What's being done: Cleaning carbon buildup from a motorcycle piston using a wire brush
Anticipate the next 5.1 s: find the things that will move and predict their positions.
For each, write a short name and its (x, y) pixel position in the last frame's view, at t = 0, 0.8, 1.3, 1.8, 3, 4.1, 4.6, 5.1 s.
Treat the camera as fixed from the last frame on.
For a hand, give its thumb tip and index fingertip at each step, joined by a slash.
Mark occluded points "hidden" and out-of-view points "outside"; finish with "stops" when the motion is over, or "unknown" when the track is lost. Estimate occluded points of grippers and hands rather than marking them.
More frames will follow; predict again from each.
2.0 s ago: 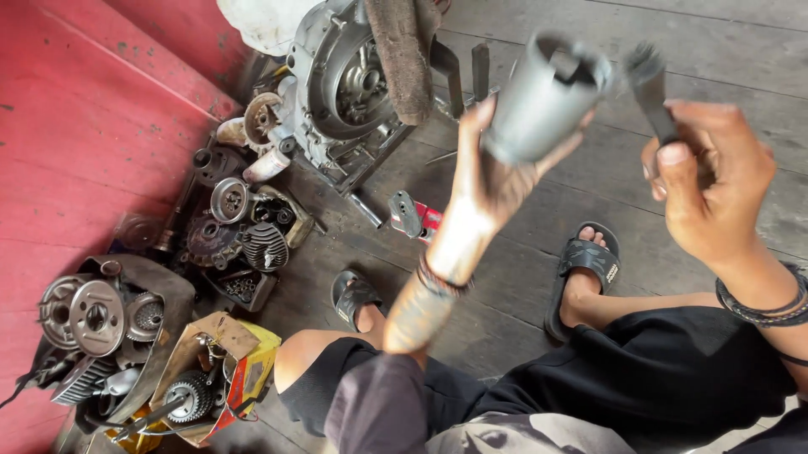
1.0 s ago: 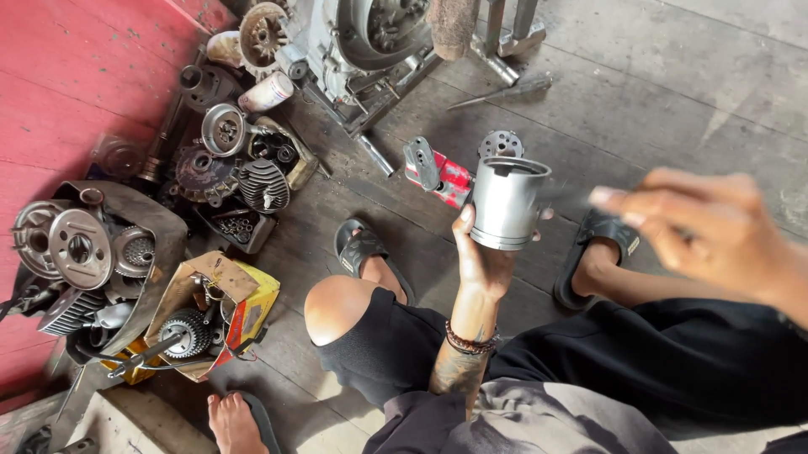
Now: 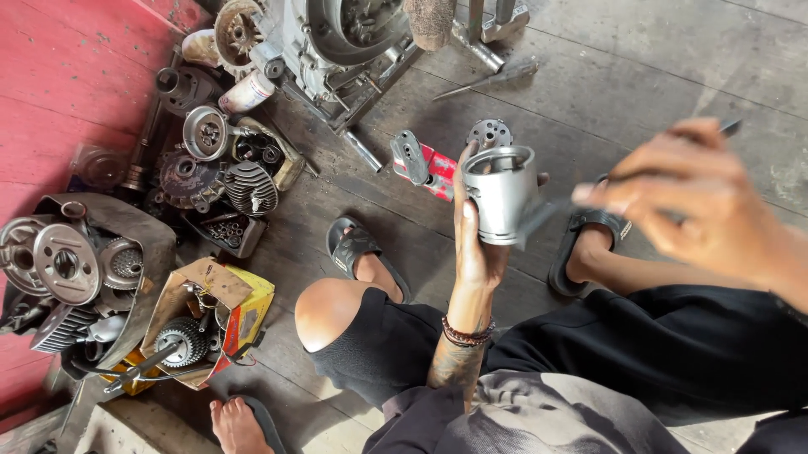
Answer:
silver motorcycle piston: (501, 194) (507, 202) (512, 208) (510, 205) (518, 200) (508, 188) (499, 196) (486, 196)
black-handled wire brush: (625, 180) (635, 154) (625, 171) (626, 175) (650, 150) (618, 202) (608, 191) (594, 200)
left hand: (470, 202)/(476, 144) (466, 207)/(488, 154) (492, 228)/(503, 166) (467, 208)/(494, 174) (499, 215)/(508, 168) (490, 193)/(498, 149) (479, 199)/(485, 155) (460, 196)/(472, 169)
right hand: (619, 198)/(594, 200) (621, 184)/(606, 183) (624, 177)/(600, 164) (617, 186)/(595, 169) (615, 172)/(613, 166) (607, 207)/(592, 198) (593, 200)/(578, 186) (573, 208)/(570, 195)

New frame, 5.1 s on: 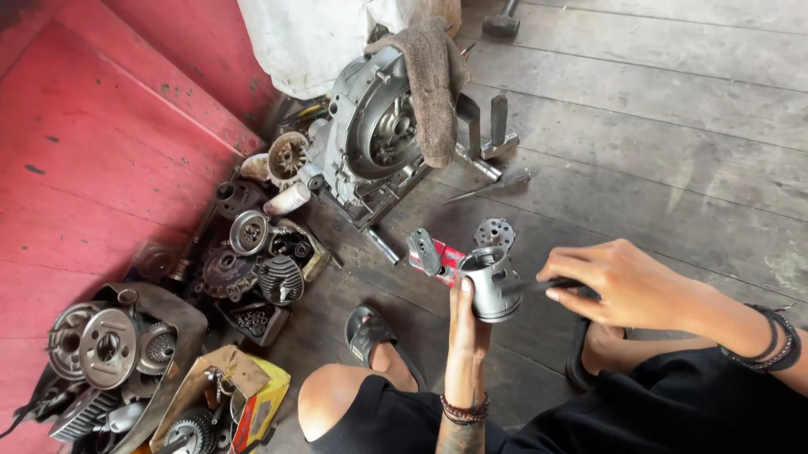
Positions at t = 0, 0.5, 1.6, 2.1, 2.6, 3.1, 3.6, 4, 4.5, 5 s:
silver motorcycle piston: (490, 282) (491, 283) (506, 287) (509, 299) (517, 295) (511, 295) (510, 298) (509, 295) stops
black-handled wire brush: (574, 286) (569, 289) (588, 288) (603, 267) (596, 267) (590, 276) (595, 272) (604, 263) (601, 268) (610, 266)
left hand: (466, 281)/(478, 258) (470, 280)/(486, 250) (486, 282)/(502, 248) (498, 306)/(510, 260) (526, 327)/(512, 264) (533, 340)/(506, 264) (529, 343)/(505, 266) (526, 343)/(505, 264) (522, 335)/(502, 258) (515, 333)/(501, 256)
right hand: (558, 293)/(553, 282) (567, 299)/(556, 286) (579, 299)/(579, 295) (593, 286)/(584, 281) (600, 293)/(592, 284) (591, 310)/(583, 301) (590, 310)/(583, 294) (593, 305)/(587, 296) (591, 303)/(579, 291) (594, 299)/(586, 290)

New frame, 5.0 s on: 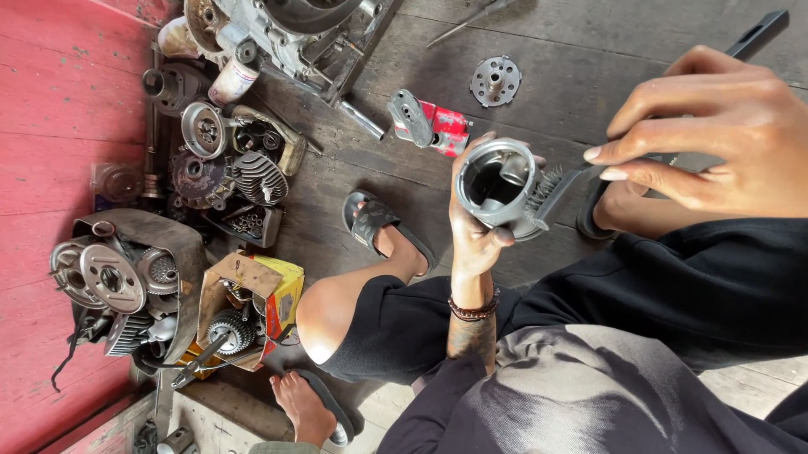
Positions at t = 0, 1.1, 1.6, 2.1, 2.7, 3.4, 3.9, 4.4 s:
black-handled wire brush: (644, 125) (659, 149) (665, 150) (663, 157) (657, 173) (654, 169) (654, 174) (665, 175)
left hand: (514, 243)/(488, 135) (481, 202)/(503, 137) (480, 197)/(510, 139) (477, 196)/(507, 139) (478, 190)/(509, 136) (477, 190)/(512, 139) (480, 193)/(509, 137) (483, 192)/(514, 142)
right hand: (618, 175)/(607, 166) (616, 177)/(607, 171) (613, 173)/(607, 170) (606, 177)/(603, 168) (602, 191)/(598, 187) (605, 180)/(604, 174) (603, 187)/(600, 183) (613, 187)/(604, 187)

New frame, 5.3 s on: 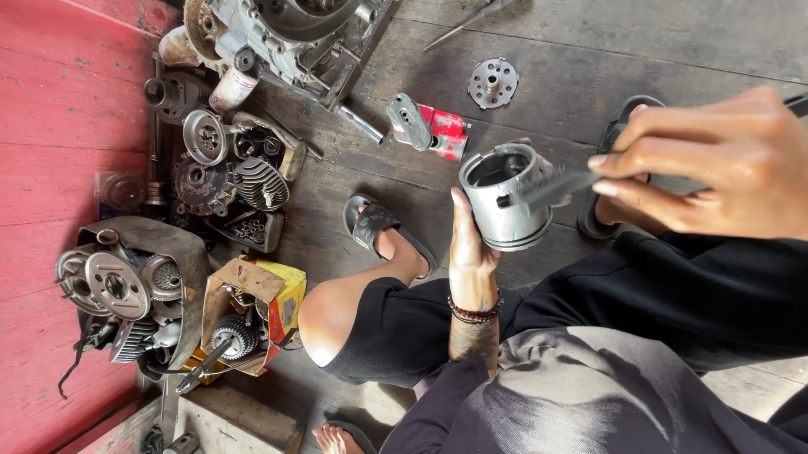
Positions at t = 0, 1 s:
black-handled wire brush: (663, 154) (642, 173)
right hand: (609, 176)/(613, 176) (607, 201)/(603, 202)

